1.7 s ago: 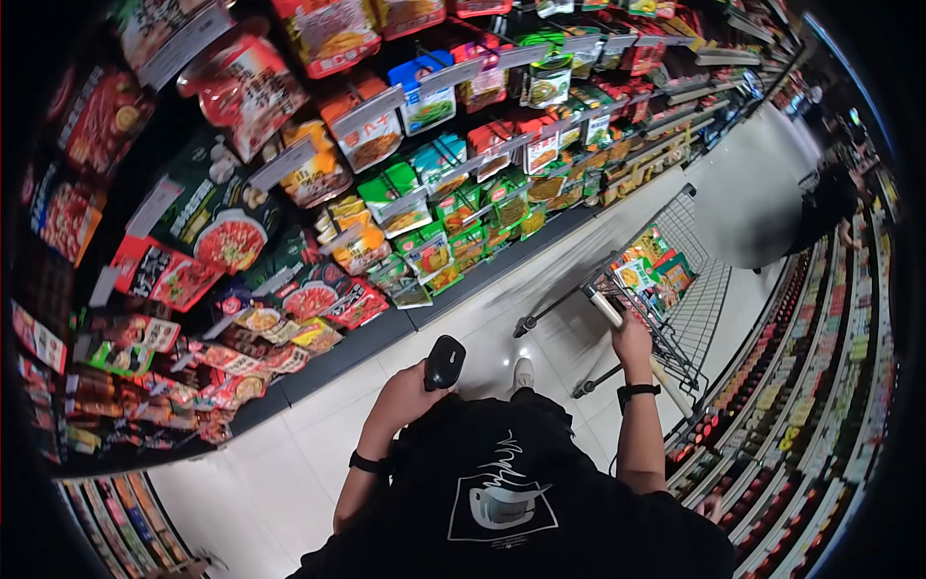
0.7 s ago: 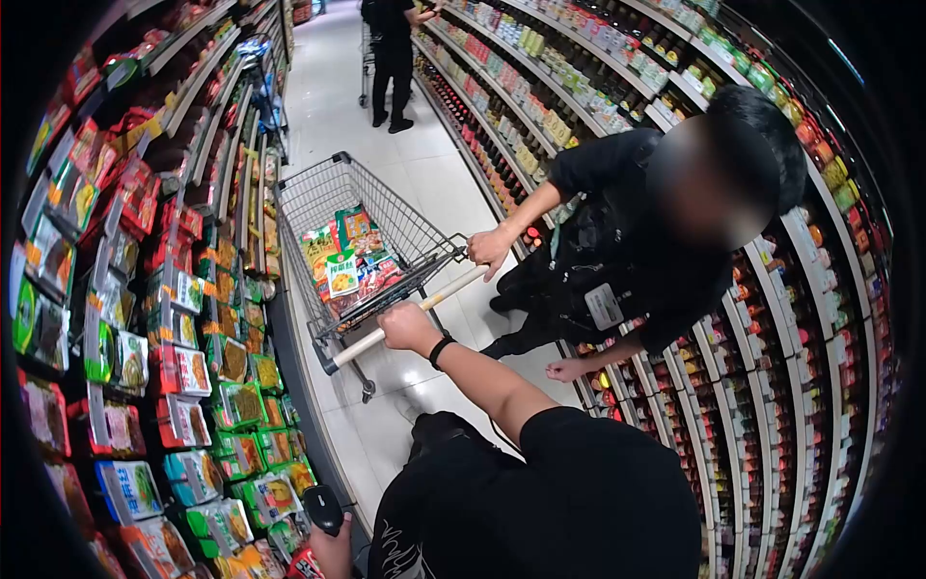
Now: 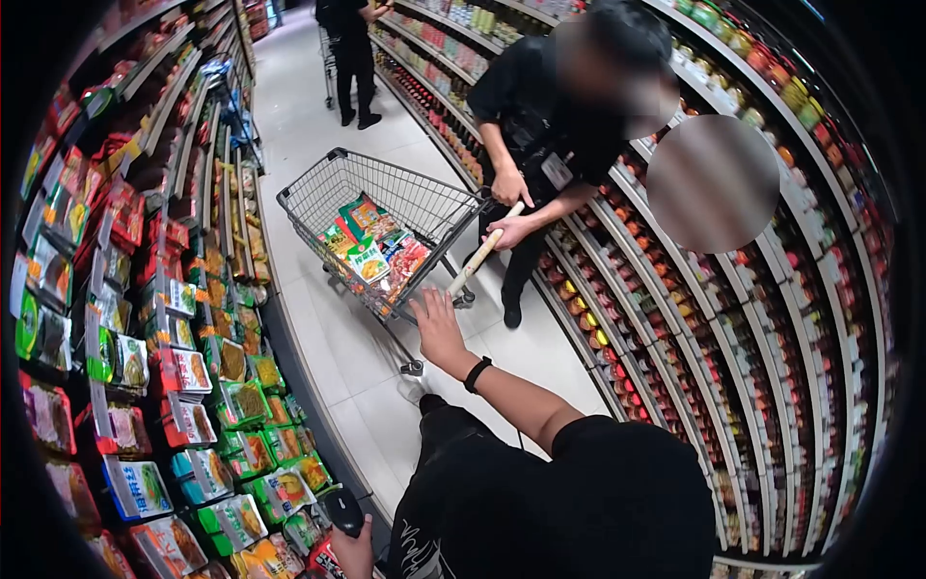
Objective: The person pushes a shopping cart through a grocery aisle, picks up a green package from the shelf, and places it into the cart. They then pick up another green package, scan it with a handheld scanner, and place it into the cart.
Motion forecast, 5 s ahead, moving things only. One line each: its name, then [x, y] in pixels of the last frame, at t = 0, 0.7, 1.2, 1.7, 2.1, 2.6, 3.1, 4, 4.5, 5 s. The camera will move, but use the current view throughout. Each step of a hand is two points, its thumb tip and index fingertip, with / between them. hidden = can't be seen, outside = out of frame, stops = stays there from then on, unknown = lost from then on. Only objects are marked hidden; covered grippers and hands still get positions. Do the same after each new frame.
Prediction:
black handheld barcode scanner: [342, 510] [352, 508] [346, 523] [324, 544] [289, 517] [259, 479] stops
left hand: [370, 519]/[343, 508] [377, 517]/[360, 513] [370, 529]/[347, 523] [361, 551]/[324, 545] [326, 519]/[286, 516] [286, 467]/[272, 475] [279, 467]/[265, 481] [282, 465]/[263, 479] stops
right hand: [425, 327]/[415, 300] [426, 447]/[422, 440] [389, 539]/[377, 526] [346, 565]/[357, 556] [316, 531]/[318, 530] [284, 482]/[288, 486] [294, 477]/[300, 482] [290, 481]/[295, 485] [285, 490]/[292, 492] [295, 483]/[296, 484]

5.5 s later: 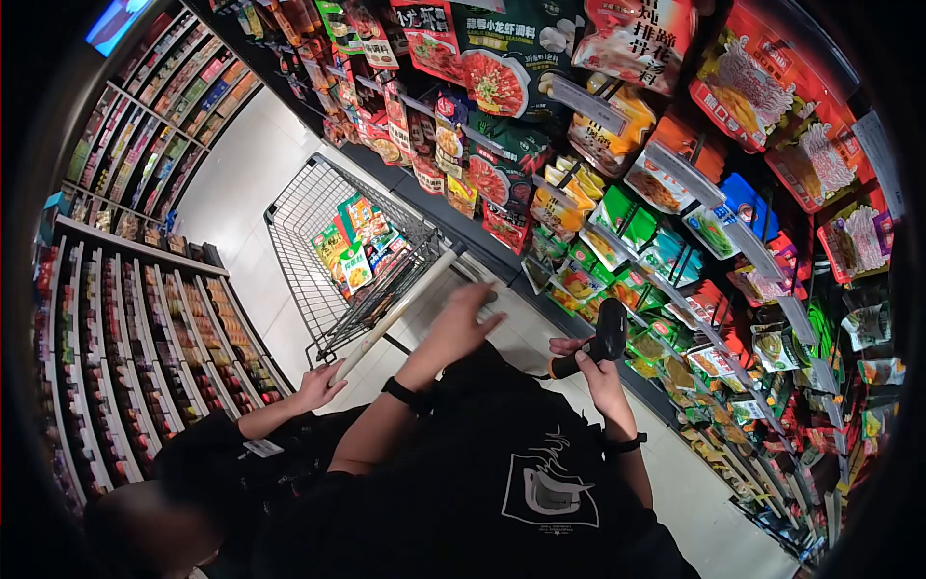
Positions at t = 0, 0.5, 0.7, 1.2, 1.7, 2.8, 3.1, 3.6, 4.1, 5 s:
black handheld barcode scanner: [608, 333] [589, 332] [589, 333] [587, 331] [588, 330] [590, 332] [591, 332] [589, 335] [582, 337] [577, 338]
left hand: [500, 319]/[493, 277] [423, 305]/[407, 308] stops
right hand: [578, 352]/[565, 345] [559, 357]/[548, 353] [559, 358]/[550, 354] [557, 357]/[548, 352] [558, 357]/[549, 351] [560, 358]/[553, 353] [560, 358]/[554, 352] [559, 362]/[554, 354] [560, 370]/[554, 360] [555, 369]/[550, 359]

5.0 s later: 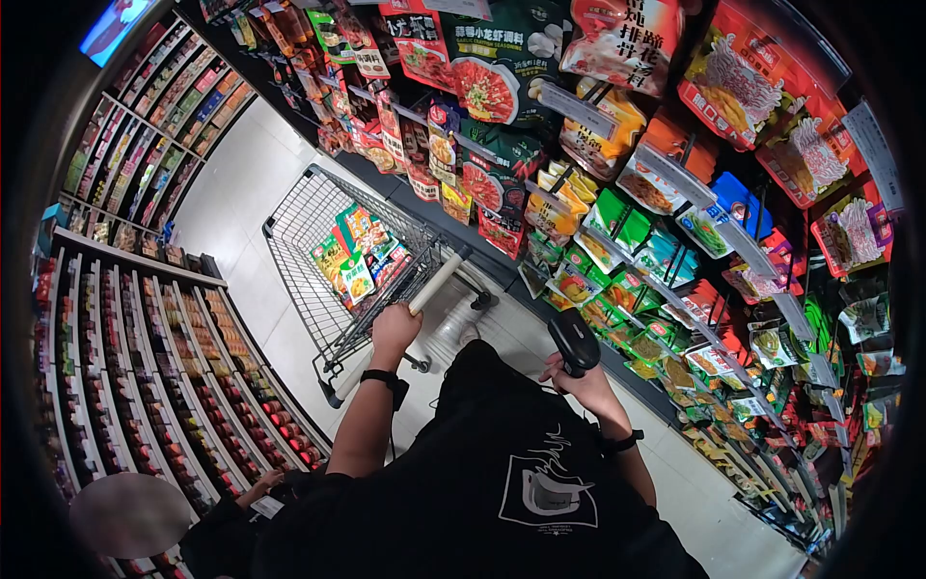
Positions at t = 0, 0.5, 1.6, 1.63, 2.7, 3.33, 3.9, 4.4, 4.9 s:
metal shopping cart: [356, 266] [352, 266] [346, 259] [346, 259] [339, 283] [349, 314] [359, 332] [365, 324] [371, 335]
black handheld barcode scanner: [573, 342] [576, 342] [586, 353] [587, 354] [517, 425] [471, 464] [521, 478] [582, 499] [623, 505]
left hand: [420, 312]/[405, 315] [416, 313]/[403, 313] [416, 313]/[404, 315] [416, 313]/[404, 315] [401, 348]/[389, 345] [393, 413]/[389, 395] [386, 437]/[379, 436] [407, 433]/[400, 423] [426, 435]/[421, 426]
right hand: [552, 373]/[547, 363] [555, 372]/[551, 361] [560, 381]/[555, 367] [560, 382]/[555, 368] [485, 450]/[482, 436] [442, 483]/[442, 470] [495, 504]/[493, 489] [553, 525]/[555, 515] [594, 528]/[594, 520]

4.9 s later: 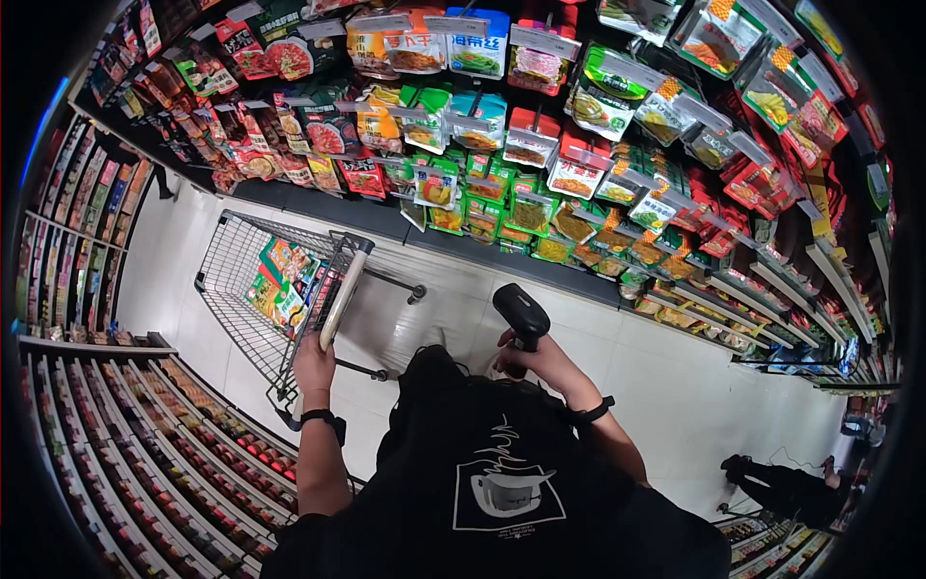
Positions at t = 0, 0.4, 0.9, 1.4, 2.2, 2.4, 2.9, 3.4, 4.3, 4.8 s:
black handheld barcode scanner: [521, 314] [497, 280] [423, 242] [398, 222] [441, 239] [415, 260] [349, 256] [354, 278] [376, 296] [368, 270]
green package of pickled beans: hidden hidden hidden hidden hidden [528, 205] [528, 205] [530, 203] [531, 223] [449, 228]
left hand: [327, 343]/[319, 334] [339, 340]/[332, 346] [342, 323]/[332, 323] [383, 287]/[385, 264] [472, 282]/[459, 278] [451, 297]/[442, 296] [392, 289]/[383, 290] [400, 305]/[389, 311] [421, 323]/[410, 326] [409, 302]/[403, 294]
right hand: [503, 352]/[502, 346] [477, 319]/[478, 315] [411, 280]/[409, 275] [378, 257]/[373, 236] [565, 297]/[572, 313] [588, 353]/[593, 361] [553, 255]/[560, 250] [539, 214]/[554, 213] [540, 222]/[536, 221] [462, 226]/[453, 227]

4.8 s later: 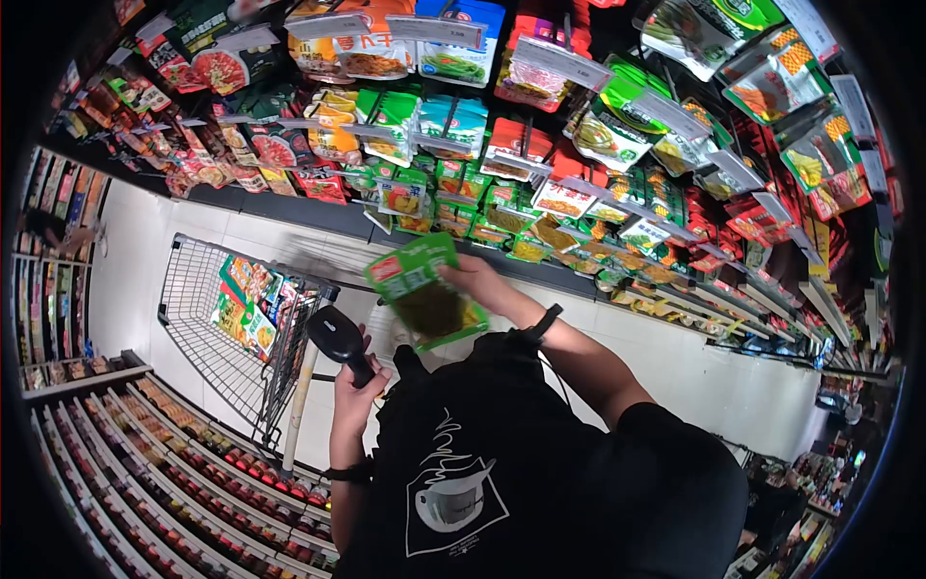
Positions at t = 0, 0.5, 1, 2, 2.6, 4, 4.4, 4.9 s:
metal shopping cart: [243, 321] [243, 321] [243, 321] [243, 321] [243, 321] [239, 326] [224, 330] [226, 331]
black handheld barcode scanner: [339, 340] [323, 354] [324, 395] [339, 360] [385, 310] [253, 393] [228, 421] [246, 430]
green package of pickled beans: [427, 294] [373, 323] [368, 358] [385, 333] [430, 306] [398, 290] [313, 289] [272, 300]
green package of pickled beans: [506, 217] [506, 217] [504, 222] [498, 263] [469, 276] hidden hidden hidden
left hand: [389, 372]/[381, 364] [383, 375]/[375, 372] [388, 405]/[376, 402] [402, 377]/[391, 377] [437, 341]/[429, 342] [298, 403]/[287, 407] [255, 432]/[249, 425] [267, 438]/[261, 433]
right hand: [439, 271]/[428, 269] [466, 262]/[460, 270] [514, 223]/[533, 227] [509, 255]/[504, 253] [476, 272]/[464, 264] [381, 305]/[376, 282] [262, 305]/[262, 292] [234, 314]/[231, 303]

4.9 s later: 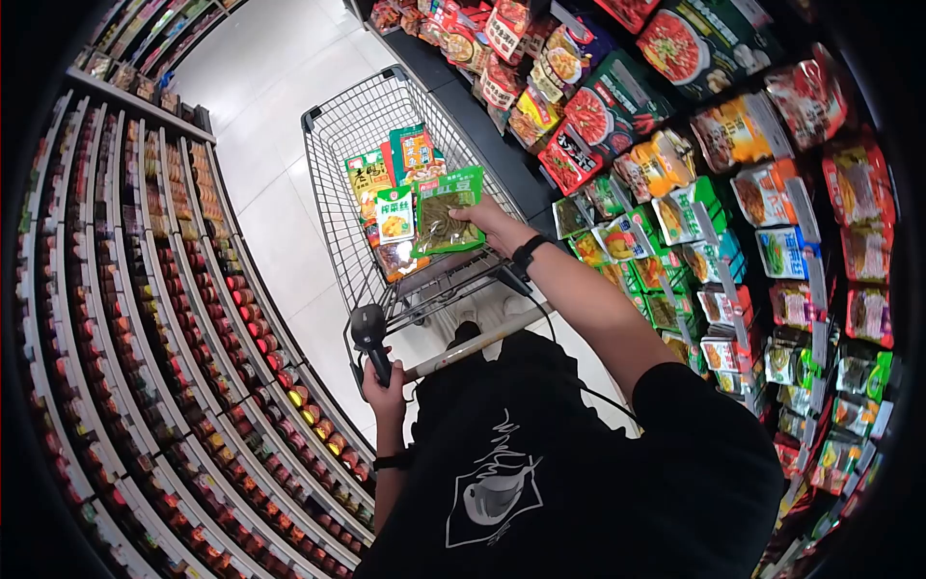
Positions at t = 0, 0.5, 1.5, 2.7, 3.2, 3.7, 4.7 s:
metal shopping cart: [408, 210] [401, 201] [445, 210] [424, 242] [405, 279] [410, 305] [472, 358]
black handheld barcode scanner: [370, 333] [374, 334] [502, 296] [615, 358] [606, 432] [602, 450] [672, 467]
left hand: [396, 360]/[387, 348] [400, 362]/[390, 352] [523, 363]/[495, 319] [441, 364]/[426, 356] [428, 387]/[418, 382] [432, 411]/[424, 409] [490, 451]/[475, 442]
right hand: [450, 212]/[448, 197] [440, 216]/[446, 207] [489, 355]/[485, 358] [597, 402]/[589, 395] [581, 463]/[575, 457] [578, 478]/[572, 471] [648, 492]/[643, 488]

